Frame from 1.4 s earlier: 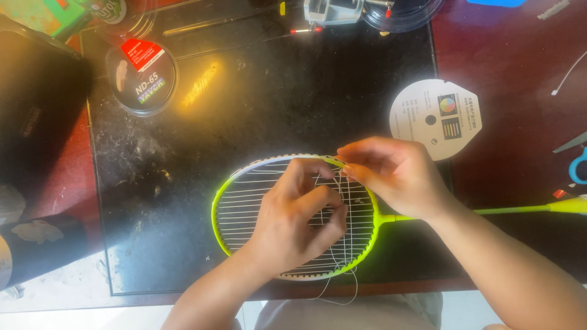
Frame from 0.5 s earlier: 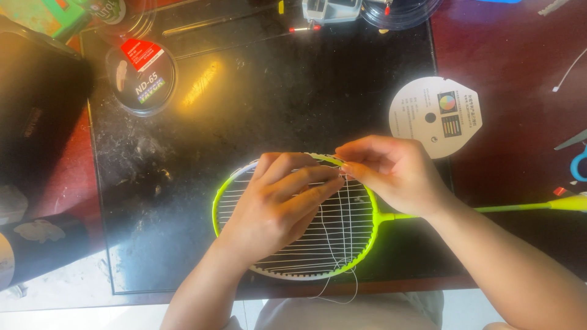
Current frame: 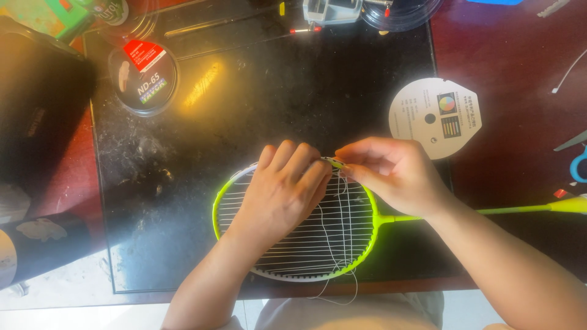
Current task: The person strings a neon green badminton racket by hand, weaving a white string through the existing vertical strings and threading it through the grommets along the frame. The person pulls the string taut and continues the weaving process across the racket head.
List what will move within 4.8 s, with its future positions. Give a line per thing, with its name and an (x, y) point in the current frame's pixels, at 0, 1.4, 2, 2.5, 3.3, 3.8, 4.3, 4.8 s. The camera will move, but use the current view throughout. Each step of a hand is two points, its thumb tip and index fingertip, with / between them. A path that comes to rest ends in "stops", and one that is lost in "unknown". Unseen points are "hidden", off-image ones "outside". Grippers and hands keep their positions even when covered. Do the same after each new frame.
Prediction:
white racket string: (325, 225) (325, 222) (326, 222) (328, 231) (328, 231) (328, 231) (326, 228) (318, 207)
left hand: (323, 178)/(324, 169) (323, 187)/(321, 173) (320, 184)/(321, 171) (327, 180)/(322, 183) (333, 180)/(326, 180) (333, 173)/(326, 175) (329, 172)/(325, 168) (312, 158)/(299, 136)
right hand: (349, 171)/(339, 157) (349, 171)/(340, 155) (351, 165)/(340, 156) (350, 167)/(339, 156) (352, 171)/(340, 155) (352, 170)/(340, 155) (348, 172)/(337, 157) (347, 148)/(340, 146)

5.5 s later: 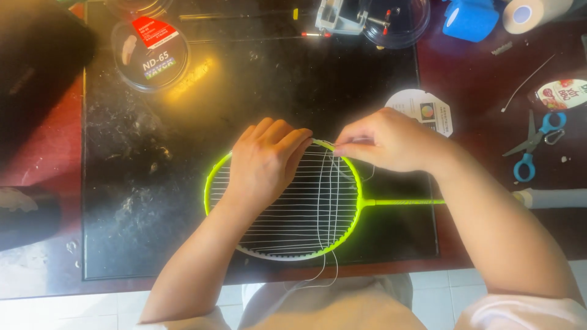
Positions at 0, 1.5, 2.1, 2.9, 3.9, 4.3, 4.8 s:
white racket string: (322, 174) (331, 128) (369, 126) (359, 102) (359, 102) (379, 95) (361, 92)
left hand: (309, 143)/(306, 137) (315, 152)/(300, 135) (320, 156)/(299, 136) (317, 155)/(297, 136) (318, 155)/(296, 137) (320, 158)/(299, 138) (309, 149)/(300, 134)
right hand: (342, 155)/(337, 151) (362, 131)/(346, 123) (408, 79)/(403, 59) (396, 90)/(393, 69) (326, 159)/(313, 135) (415, 72)/(423, 74) (331, 142)/(322, 131)

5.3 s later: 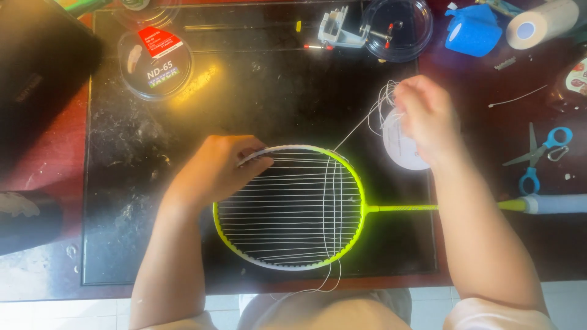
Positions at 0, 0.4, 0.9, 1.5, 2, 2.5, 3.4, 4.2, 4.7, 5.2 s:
neon green badminton racket: (366, 209) (370, 206) (373, 199) (374, 200) (374, 201) (375, 201) stops
white racket string: (385, 103) (378, 126) (391, 98) (396, 94) (387, 99) (439, 84) (446, 77) (416, 87) (398, 89) (454, 82)
left hand: (270, 160)/(265, 149) (262, 144)/(276, 147) (265, 139)/(275, 144) (266, 140)/(276, 146) (268, 139)/(278, 144) (270, 140)/(278, 146) (271, 142)/(279, 149) (273, 144)/(281, 151) (273, 142)/(281, 148) (274, 148)/(281, 156)
right hand: (400, 90)/(396, 94) (375, 140)/(355, 115) (416, 81)/(414, 81) (411, 91)/(413, 86) (353, 146)/(348, 137) (460, 62)/(462, 64) (468, 65)/(475, 67) (431, 69)/(434, 72) (359, 135)/(358, 132) (511, 45)/(517, 48)

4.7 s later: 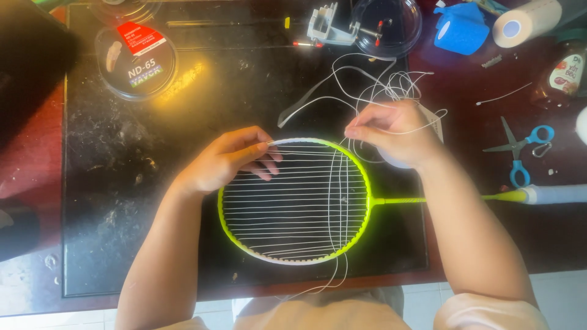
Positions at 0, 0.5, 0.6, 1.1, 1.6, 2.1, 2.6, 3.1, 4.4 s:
neon green badminton racket: (371, 202) (372, 205) (371, 207) (371, 206) (369, 206) (370, 206) (371, 205) (372, 205) (375, 189)
white racket string: (390, 89) (444, 81) (456, 95) (389, 103) (369, 95) (386, 93) (410, 69) (464, 85) (437, 116)
right hand: (351, 136)/(350, 132) (499, 45)/(505, 47) (535, 42)/(537, 49) (343, 163)/(335, 153) (374, 101)/(376, 95) (345, 157)/(334, 143) (424, 62)/(420, 57) (395, 83)/(398, 82) (349, 120)/(351, 113)

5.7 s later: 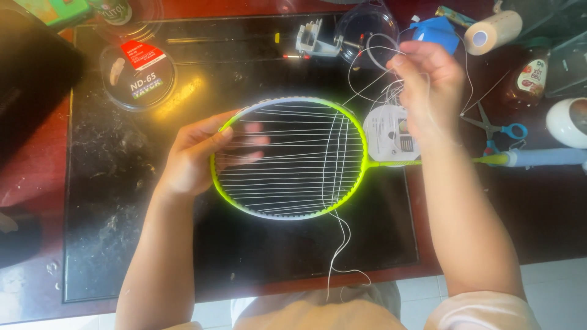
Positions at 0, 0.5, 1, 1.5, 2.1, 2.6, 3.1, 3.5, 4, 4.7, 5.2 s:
neon green badminton racket: (367, 164) (366, 163) (366, 169) (365, 179) (364, 187) stops
white racket string: (390, 90) (357, 100) (384, 80) (353, 89) (419, 85) (401, 81) (498, 204) (438, 208) (403, 211) (392, 199) (398, 191)
left hand: (228, 130)/(246, 111) (227, 128)/(245, 110) (231, 142)/(247, 123) (240, 164)/(255, 146) (241, 175)/(255, 164) (243, 185)/(253, 179) (242, 179)/(248, 175) (241, 180)/(249, 176) (261, 156)/(257, 147) (286, 151)/(283, 141) (293, 147)/(290, 141)
right hand: (396, 61)/(401, 49) (362, 95)/(354, 93) (391, 45)/(394, 41) (348, 111)/(340, 98) (432, 46)/(436, 43) (379, 135)/(394, 66) (468, 271)/(485, 257) (505, 170)/(503, 164) (364, 140)/(349, 133) (332, 133)/(332, 125) (368, 96)/(369, 94)

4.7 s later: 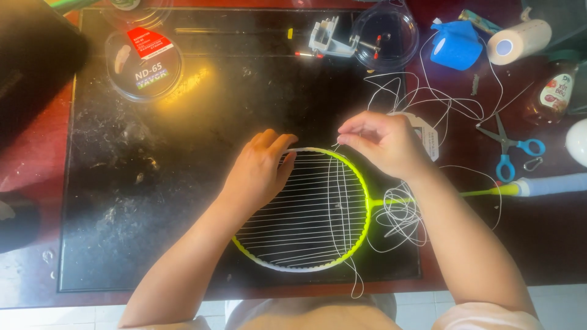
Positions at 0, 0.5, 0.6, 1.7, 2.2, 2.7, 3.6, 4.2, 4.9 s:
white racket string: (400, 213) (406, 204) (407, 195) (402, 198) (394, 189) (390, 195) (389, 208) (393, 201) (394, 198)
left hand: (293, 156)/(291, 145) (301, 152)/(298, 146) (300, 151)/(298, 145) (300, 153)/(298, 145) (299, 155)/(299, 145) (302, 157)/(309, 143) (315, 155)/(310, 149) (313, 161)/(313, 141) (311, 164)/(314, 145)
right hand: (342, 141)/(343, 132) (383, 103)/(384, 101) (405, 96)/(406, 97) (377, 154)/(358, 133) (360, 134)/(354, 117) (340, 133)/(338, 122) (325, 149)/(324, 138) (345, 146)/(345, 144) (342, 146)/(342, 146)

